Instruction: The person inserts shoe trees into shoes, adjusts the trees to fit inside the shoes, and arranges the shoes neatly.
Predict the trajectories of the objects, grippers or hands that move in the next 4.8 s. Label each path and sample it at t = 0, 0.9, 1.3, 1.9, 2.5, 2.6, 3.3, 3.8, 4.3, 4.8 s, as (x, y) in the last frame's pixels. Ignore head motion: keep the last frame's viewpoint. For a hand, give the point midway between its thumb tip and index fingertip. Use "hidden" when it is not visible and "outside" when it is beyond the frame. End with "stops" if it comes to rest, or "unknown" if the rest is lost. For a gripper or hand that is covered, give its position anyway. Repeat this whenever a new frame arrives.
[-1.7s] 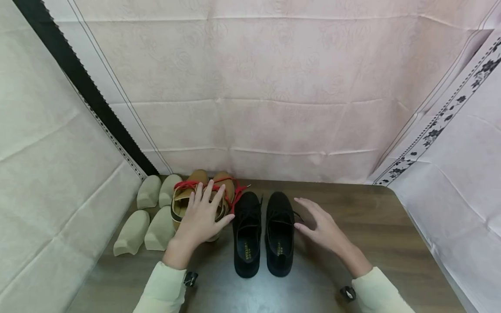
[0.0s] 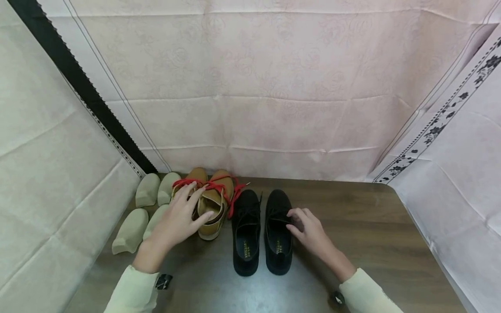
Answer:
beige shoe tree: (156, 219) (156, 219) (156, 219) (156, 219) (156, 219) (160, 225) (160, 225) (158, 219) (158, 212) (167, 195)
left hand: (207, 200) (182, 202) (171, 209) (160, 218) (155, 230) (155, 231) (154, 231) (149, 225) (144, 219) (147, 205)

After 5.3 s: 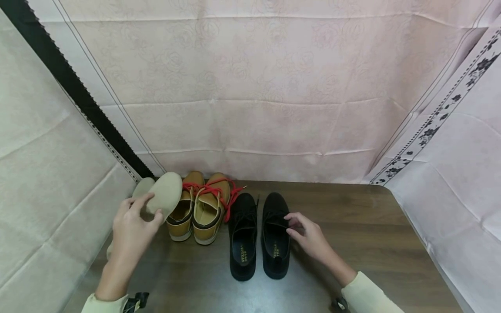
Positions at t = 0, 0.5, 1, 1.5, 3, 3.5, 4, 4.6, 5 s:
beige shoe tree: (164, 195) (179, 195) (194, 196) (207, 199) (247, 228) (259, 237) (267, 239) (275, 240) (276, 241)
left hand: (153, 203) (169, 199) (183, 201) (194, 202) (238, 220) (254, 229) (263, 233) (275, 234) (279, 237)

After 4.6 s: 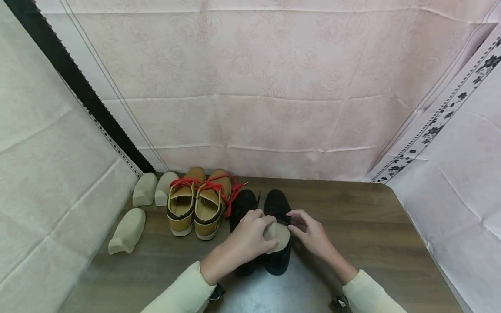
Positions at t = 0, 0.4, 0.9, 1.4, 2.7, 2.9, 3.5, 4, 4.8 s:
left hand: (276, 231) (280, 234) (277, 233) (280, 230) (278, 222) (278, 223) (277, 224) (276, 221) (277, 218)

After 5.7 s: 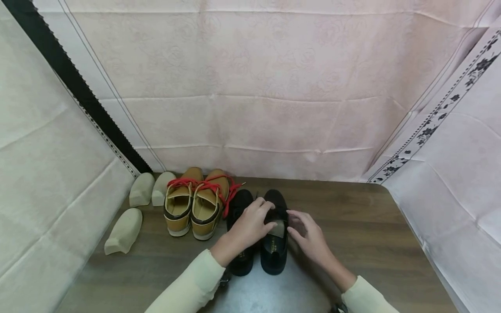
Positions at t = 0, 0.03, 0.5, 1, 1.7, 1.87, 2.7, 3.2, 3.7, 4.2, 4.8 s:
beige shoe tree: (277, 229) (277, 229) (277, 229) (277, 229) (277, 229) (277, 229) (284, 226) (291, 225) (300, 223) (308, 221) (320, 219)
black lace-up shoe: (274, 232) (274, 232) (274, 232) (274, 232) (274, 232) (274, 232) (283, 231) (289, 228) (299, 226) (306, 224) (318, 224)
left hand: (274, 216) (274, 216) (266, 211) (258, 215) (252, 217) (252, 218) (252, 220) (255, 219) (261, 220) (266, 222) (267, 222)
right hand: (286, 220) (286, 220) (284, 229) (272, 249) (271, 259) (271, 259) (284, 257) (292, 254) (301, 250) (309, 247) (321, 245)

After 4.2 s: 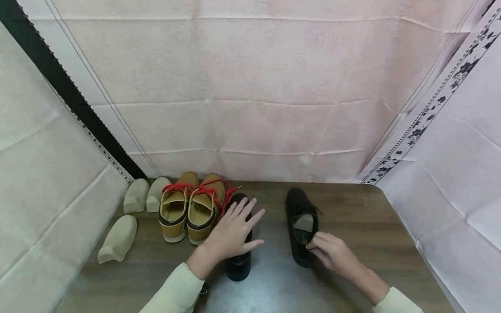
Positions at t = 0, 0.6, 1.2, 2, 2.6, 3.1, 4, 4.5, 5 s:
beige shoe tree: (304, 223) (315, 221) (327, 218) (341, 217) (350, 215) (354, 214) (367, 213) (371, 211) (372, 210)
black lace-up shoe: (302, 226) (314, 225) (325, 223) (338, 220) (347, 219) (351, 219) (363, 216) (368, 215) (368, 213)
left hand: (262, 225) (263, 225) (267, 225) (277, 227) unknown
right hand: (306, 249) (317, 246) (330, 244) (343, 241) (353, 240) (355, 238) (369, 234) (382, 235) (381, 233)

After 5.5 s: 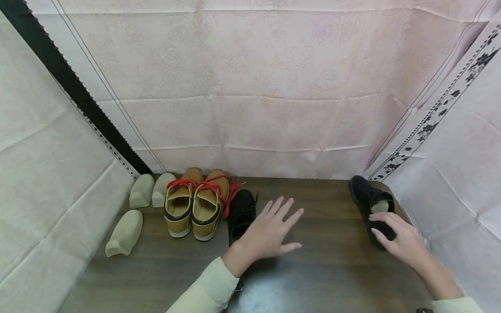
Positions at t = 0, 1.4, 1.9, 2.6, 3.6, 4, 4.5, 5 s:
left hand: (300, 227) (251, 212) (237, 214) (219, 214) (203, 213) (190, 213) (167, 217) (141, 222)
right hand: (369, 225) (297, 221) (269, 222) (248, 224) (250, 220) stops

